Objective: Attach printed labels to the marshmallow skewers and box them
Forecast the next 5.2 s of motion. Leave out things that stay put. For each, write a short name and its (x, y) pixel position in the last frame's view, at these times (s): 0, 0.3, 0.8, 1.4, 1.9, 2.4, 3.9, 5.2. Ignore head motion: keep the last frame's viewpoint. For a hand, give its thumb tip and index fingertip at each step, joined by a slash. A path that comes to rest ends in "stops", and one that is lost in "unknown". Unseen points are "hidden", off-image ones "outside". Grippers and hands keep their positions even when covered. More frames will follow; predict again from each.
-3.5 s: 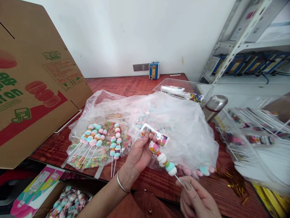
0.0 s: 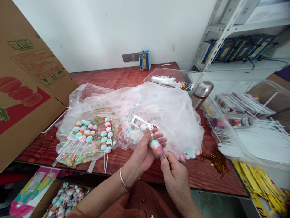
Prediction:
printed clear candy wrapper: (151, 140) (152, 138) (152, 133) (149, 134) (151, 161) (161, 146) (183, 151) (174, 141)
pastel marshmallow skewer: (151, 140) (151, 136) (152, 132) (148, 132) (151, 159) (161, 145) (184, 151) (175, 140)
gold twist tie: hidden hidden hidden hidden hidden hidden (168, 150) (163, 145)
left hand: (148, 128)/(157, 131) (153, 132)/(157, 129) (166, 146)/(173, 146) (158, 145)/(159, 145) (158, 176)/(163, 168) (170, 166)/(167, 169) (165, 151)/(170, 146) (163, 145)/(165, 144)
right hand: (161, 156)/(157, 160) (163, 159)/(158, 161) (164, 154)/(159, 159) (155, 155)/(154, 149) (158, 171)/(159, 184) (170, 167)/(163, 173) (174, 156)/(175, 152) (167, 148)/(168, 153)

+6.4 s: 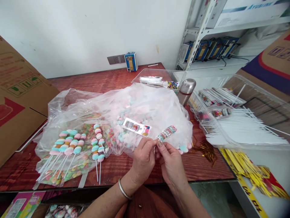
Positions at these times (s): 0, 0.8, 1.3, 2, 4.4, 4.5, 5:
printed clear candy wrapper: (166, 134) (164, 136) (162, 135) (160, 157) hidden hidden hidden
pastel marshmallow skewer: (167, 134) (165, 135) (163, 133) (159, 157) hidden hidden hidden
gold twist tie: (157, 142) (157, 146) (155, 143) (171, 153) hidden hidden hidden
printed clear candy wrapper: hidden hidden hidden hidden (131, 144) (129, 144) (126, 141)
left hand: (153, 145)/(159, 143) (159, 144)/(157, 147) (156, 142)/(155, 145) (155, 188)/(167, 192) (127, 140)/(129, 141) (126, 139)/(127, 140) (122, 135)/(125, 140)
right hand: (158, 143)/(158, 150) (160, 150)/(160, 155) (158, 146)/(157, 148) (173, 157)/(171, 161) (137, 142)/(141, 139) (136, 139)/(140, 142) (147, 136)/(144, 134)

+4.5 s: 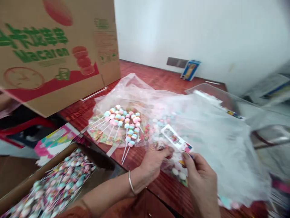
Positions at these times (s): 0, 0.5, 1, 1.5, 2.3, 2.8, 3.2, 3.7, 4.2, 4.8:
printed clear candy wrapper: (172, 153) (173, 148) (176, 151) (178, 154) (179, 157) (161, 152) (92, 140) (114, 127) (145, 135) (153, 140)
pastel marshmallow skewer with pink ends: hidden (141, 121) (141, 121) (141, 121) (141, 121) (141, 121) (137, 121) (144, 123) (175, 157) (181, 169)
left hand: (175, 147)/(170, 147) (172, 141)/(167, 145) (175, 144)/(170, 146) (176, 146)/(171, 148) (179, 150)/(176, 153) (160, 144)/(157, 145) (90, 134)/(91, 134) (112, 124)/(110, 124) (146, 130)/(144, 130) (157, 135)/(154, 137)
right hand: (184, 154)/(182, 158) (207, 163)/(198, 155) (196, 168)/(195, 163) (193, 172)/(194, 164) (190, 172)/(190, 169) (215, 186)/(207, 171) (139, 130)/(138, 128) (158, 139)/(155, 140) (198, 188)/(189, 178) (204, 203)/(196, 194)

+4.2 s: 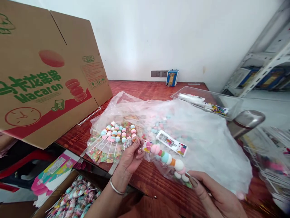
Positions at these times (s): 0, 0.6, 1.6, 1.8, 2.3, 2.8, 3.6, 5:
printed clear candy wrapper: (140, 145) (147, 147) (154, 150) (157, 150) (165, 149) (170, 151) (174, 154) (175, 152)
pastel marshmallow skewer with pink ends: (168, 159) (176, 169) hidden hidden (180, 167) (179, 165) (179, 163) (178, 157)
left hand: (139, 140)/(138, 140) (149, 142)/(148, 145) (156, 144)/(154, 146) (159, 144)/(157, 146) (168, 145)/(166, 140) (171, 145)/(172, 146) (176, 148)/(181, 156) (175, 144)/(176, 140)
right hand: (192, 183)/(184, 176) (202, 197)/(195, 191) unknown

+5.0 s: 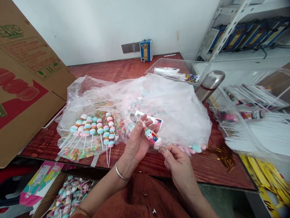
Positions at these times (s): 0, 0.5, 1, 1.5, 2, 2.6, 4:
printed clear candy wrapper: (146, 130) (148, 128) (155, 123) (152, 126) (152, 127) (155, 127) (162, 142)
pastel marshmallow skewer with pink ends: (149, 133) (147, 127) (154, 122) (151, 124) (151, 126) (155, 127) (163, 142)
left hand: (144, 122)/(147, 117) (156, 128)/(157, 124) (169, 140)/(176, 136) (165, 138)/(169, 138) (164, 140)/(170, 142) (165, 144)/(165, 142) (163, 140)/(164, 141)
right hand: (162, 148)/(161, 156) (163, 151)/(159, 155) (166, 146)/(161, 150) (164, 146)/(159, 150) (167, 142)/(166, 149) (167, 147)/(163, 153) (200, 118)/(205, 116)

